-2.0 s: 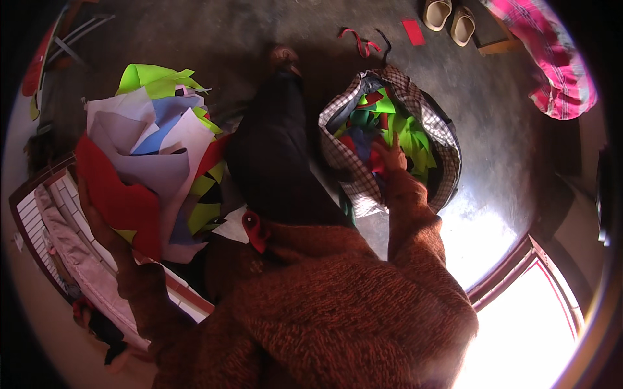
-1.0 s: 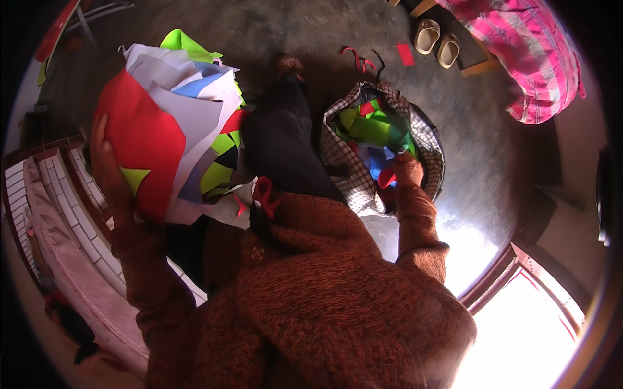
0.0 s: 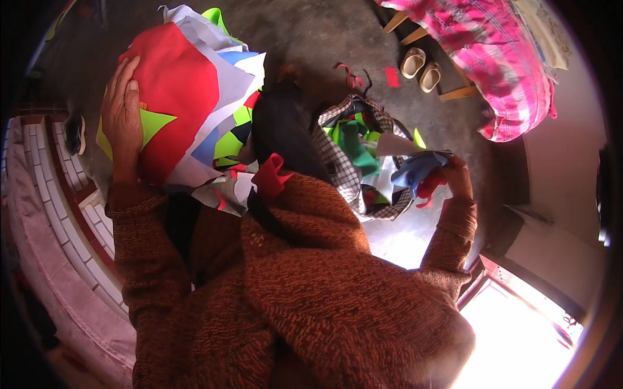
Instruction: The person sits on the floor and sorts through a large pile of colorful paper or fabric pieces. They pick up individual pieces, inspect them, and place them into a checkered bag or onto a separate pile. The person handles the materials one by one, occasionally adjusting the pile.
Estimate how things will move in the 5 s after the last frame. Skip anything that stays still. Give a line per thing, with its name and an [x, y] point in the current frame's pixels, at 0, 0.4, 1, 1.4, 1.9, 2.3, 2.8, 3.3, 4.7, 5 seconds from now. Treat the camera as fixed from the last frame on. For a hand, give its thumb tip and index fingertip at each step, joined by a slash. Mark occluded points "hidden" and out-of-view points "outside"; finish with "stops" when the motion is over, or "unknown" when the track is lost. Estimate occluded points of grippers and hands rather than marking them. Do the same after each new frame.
red fabric piece: [431, 185] [447, 182] [308, 228] [244, 228] [191, 226] [182, 226] [183, 224] [189, 214] [110, 198] [110, 198]
blue fabric piece: [417, 169] [426, 140] [239, 192] [206, 189] [142, 225] [149, 235] [161, 236] [170, 236] [196, 222] [198, 222]
long lavender fabric piece: [397, 145] [456, 112] [239, 117] [198, 141] [165, 178] [158, 179] [149, 170] [105, 186] [248, 166] [250, 166]
left hand: [130, 82]/[137, 57] [137, 79]/[141, 58] [137, 104]/[109, 74] [229, 195]/[209, 155] [143, 201]/[137, 187] [135, 207]/[124, 193] [148, 207]/[137, 190] [153, 210]/[143, 178] [171, 200]/[171, 175] [170, 198]/[172, 174]
right hand: [440, 166]/[434, 155] [472, 152]/[460, 128] [205, 173]/[208, 156] [219, 191]/[204, 140] [255, 156]/[252, 112] [229, 196]/[216, 163] [228, 182]/[224, 182] [262, 131]/[254, 138] outside [129, 98]/[109, 69]

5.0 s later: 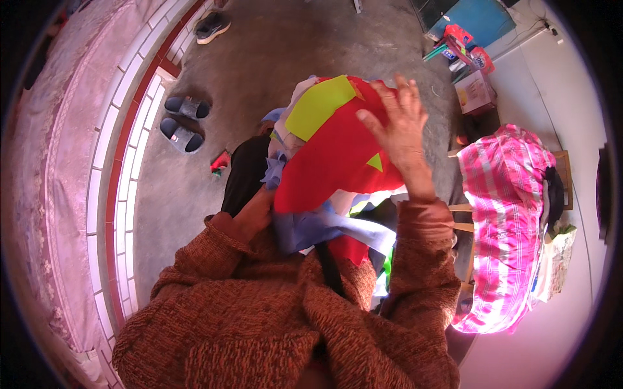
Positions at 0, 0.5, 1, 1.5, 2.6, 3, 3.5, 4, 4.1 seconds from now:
blue fabric piece: [297, 226] [268, 223] [237, 217] [228, 199] [259, 215] [274, 225] [265, 220] [279, 229] [281, 230]
long lavender fabric piece: [365, 231] [344, 239] [336, 241] [320, 236] [329, 239] [317, 215] [344, 224] [378, 234] [383, 239]
left hand: [290, 188]/[301, 174] [259, 195]/[270, 183] [217, 187]/[226, 168] [193, 167]/[199, 153] [254, 198]/[257, 180] [279, 212]/[283, 196] [259, 191]/[268, 185] [281, 224]/[289, 211] [281, 227]/[293, 215]
right hand: [361, 113]/[376, 83] [346, 124]/[361, 88] [369, 195]/[379, 159] [374, 251]/[378, 245] [333, 229]/[331, 204] [337, 213]/[332, 205] [386, 215]/[379, 209] [448, 212]/[446, 199] [461, 209]/[456, 196]

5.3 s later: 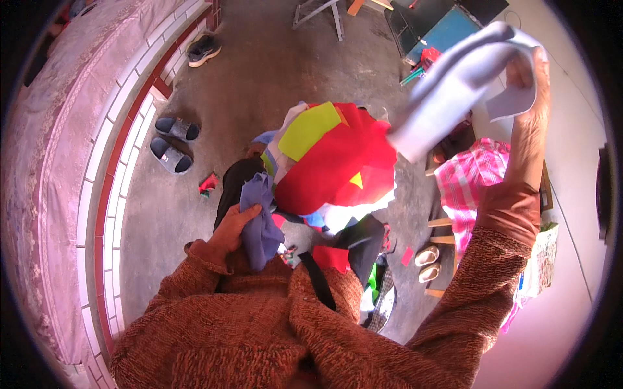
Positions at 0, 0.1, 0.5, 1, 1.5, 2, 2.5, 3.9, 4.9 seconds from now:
blue fabric piece: [259, 224] [264, 226] [264, 225] [264, 225] [291, 212] [331, 195] [340, 205] [339, 160] [343, 156]
long lavender fabric piece: [462, 83] [466, 45] [384, 146] [377, 164] [390, 209] stops
left hand: [262, 206]/[267, 208] [262, 206]/[267, 209] [264, 206]/[269, 209] [265, 207]/[270, 210] [291, 196]/[299, 195] [333, 192]/[343, 180] [297, 184]/[322, 162] [299, 125]/[292, 100] [365, 150]/[374, 135]
right hand: [542, 58]/[538, 62] [546, 54]/[537, 53] [402, 179]/[402, 171] [388, 210]/[386, 206] [394, 240]/[398, 232] [334, 252]/[332, 217] [379, 243]/[385, 224] [352, 185]/[377, 158] [408, 283]/[408, 278]

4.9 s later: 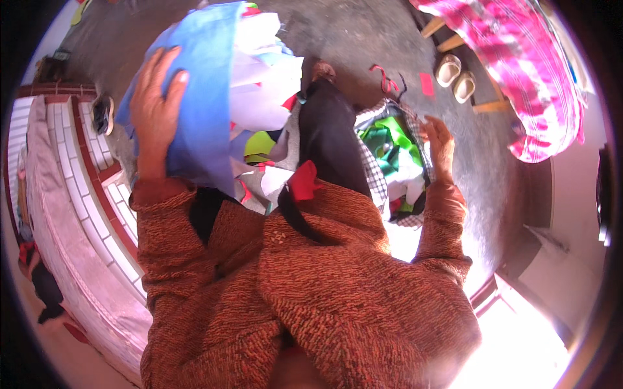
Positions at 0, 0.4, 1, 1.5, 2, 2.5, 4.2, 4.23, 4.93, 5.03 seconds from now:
dark green fabric strip: [376, 144] [376, 144] [377, 156] [436, 127] [252, 173] [295, 147] [319, 161] [319, 160] [312, 161] [313, 161]
left hand: [181, 76]/[174, 54] [166, 80]/[166, 57] [166, 80]/[166, 57] [177, 84]/[164, 60] [261, 186]/[266, 140] [263, 217]/[272, 192] [263, 220]/[266, 202] [263, 219]/[266, 202] [263, 211]/[262, 194] [259, 211]/[259, 192]
right hand: [425, 124]/[423, 117] [404, 180]/[405, 174] [380, 183]/[383, 179] [452, 132]/[443, 129] [257, 222]/[230, 187] [340, 141]/[331, 88] [388, 109]/[395, 95] [385, 112]/[393, 99] [364, 121]/[369, 103] [371, 116]/[377, 95]

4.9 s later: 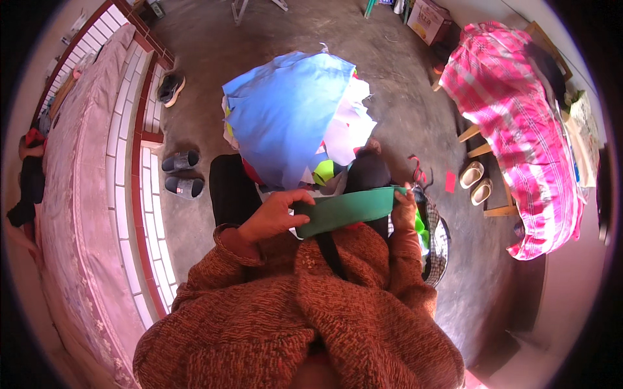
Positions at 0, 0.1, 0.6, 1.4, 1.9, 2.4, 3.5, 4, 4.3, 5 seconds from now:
dark green fabric strip: [349, 208] [350, 207] [354, 146] [319, 102] stops
white fabric piece: [412, 248] [412, 248] [412, 248] [412, 248] [412, 248] [408, 249] [408, 245] [424, 174] [407, 47] [302, 89]
left hand: [308, 220]/[312, 207] [306, 218]/[313, 203] [283, 140]/[295, 97] [265, 70]/[259, 44] [306, 87]/[303, 66] [298, 86]/[301, 67] [301, 89]/[299, 67] [310, 94]/[303, 70] [311, 93]/[303, 71] [293, 91]/[293, 72]
right hand: [397, 193]/[404, 181] [404, 190]/[413, 176] [443, 146]/[456, 131] [415, 165]/[416, 157] [437, 246]/[438, 243] [398, 254]/[405, 247] [415, 248]/[415, 247] [441, 184]/[444, 179] [387, 74]/[399, 63] [284, 127]/[280, 105]

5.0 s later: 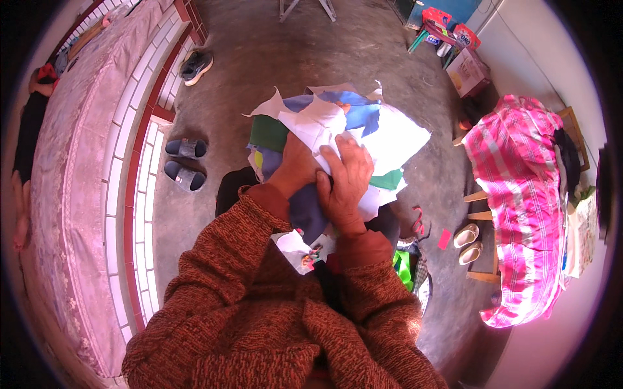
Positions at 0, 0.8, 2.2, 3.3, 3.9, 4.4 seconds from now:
white fabric piece: [350, 136] [356, 143] [374, 171] [327, 153] [332, 160] [332, 160]
left hand: [340, 135]/[345, 113] [277, 163]/[266, 138] [291, 137]/[290, 126] [213, 178]/[217, 169] [328, 154]/[318, 122] [327, 157]/[318, 122]
right hand: [319, 170]/[323, 147] [309, 181]/[316, 152] [460, 171]/[461, 169] [364, 193]/[371, 182] [334, 131]/[346, 102] [337, 133]/[349, 106]

